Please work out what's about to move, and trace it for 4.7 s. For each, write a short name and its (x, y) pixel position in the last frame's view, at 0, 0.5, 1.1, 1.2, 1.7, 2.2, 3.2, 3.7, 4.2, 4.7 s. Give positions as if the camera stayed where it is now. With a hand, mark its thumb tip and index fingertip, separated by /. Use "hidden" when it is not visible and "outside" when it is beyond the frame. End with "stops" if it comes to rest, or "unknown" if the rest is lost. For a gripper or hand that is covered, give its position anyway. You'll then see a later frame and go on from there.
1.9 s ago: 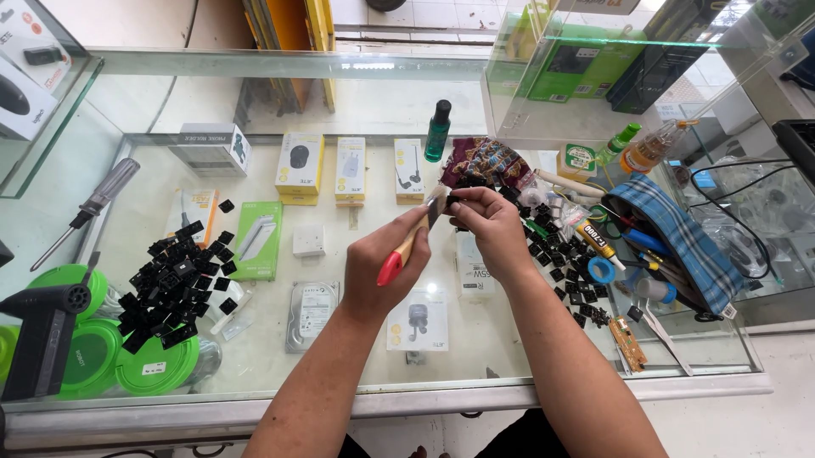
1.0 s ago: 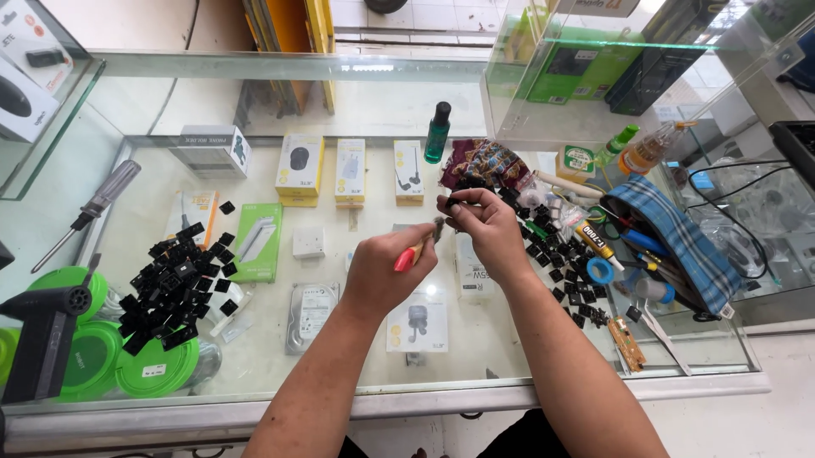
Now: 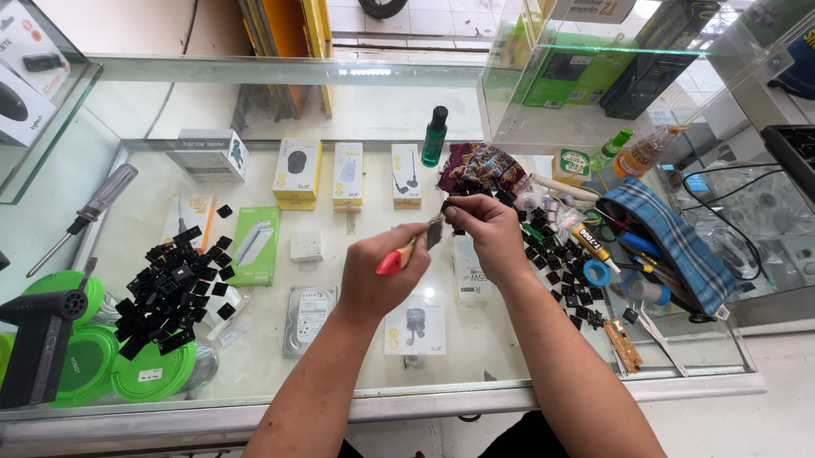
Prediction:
paintbrush with red-tipped wooden handle: (411, 249) (400, 240) (394, 235) (393, 232) (371, 223) (380, 225) (404, 210) (366, 215) (370, 220) (380, 241)
small black keycap: (446, 206) hidden hidden hidden (445, 205) (202, 321) hidden hidden hidden hidden
left hand: (423, 239)/(430, 221) (413, 233)/(420, 217) (405, 228)/(416, 215) (400, 225)/(410, 212) (378, 216)/(377, 199) (386, 221)/(385, 202) (403, 217)/(407, 194) (376, 210)/(375, 188) (384, 212)/(382, 201) (391, 228)/(398, 219)
right hand: (446, 212)/(450, 200) (448, 214)/(446, 203) (449, 214)/(447, 205) (447, 217)/(445, 207) (448, 220)/(451, 196) (234, 339)/(222, 322) (222, 240)/(205, 229) (360, 292)/(348, 265) (559, 251)/(562, 240) (482, 224)/(487, 212)

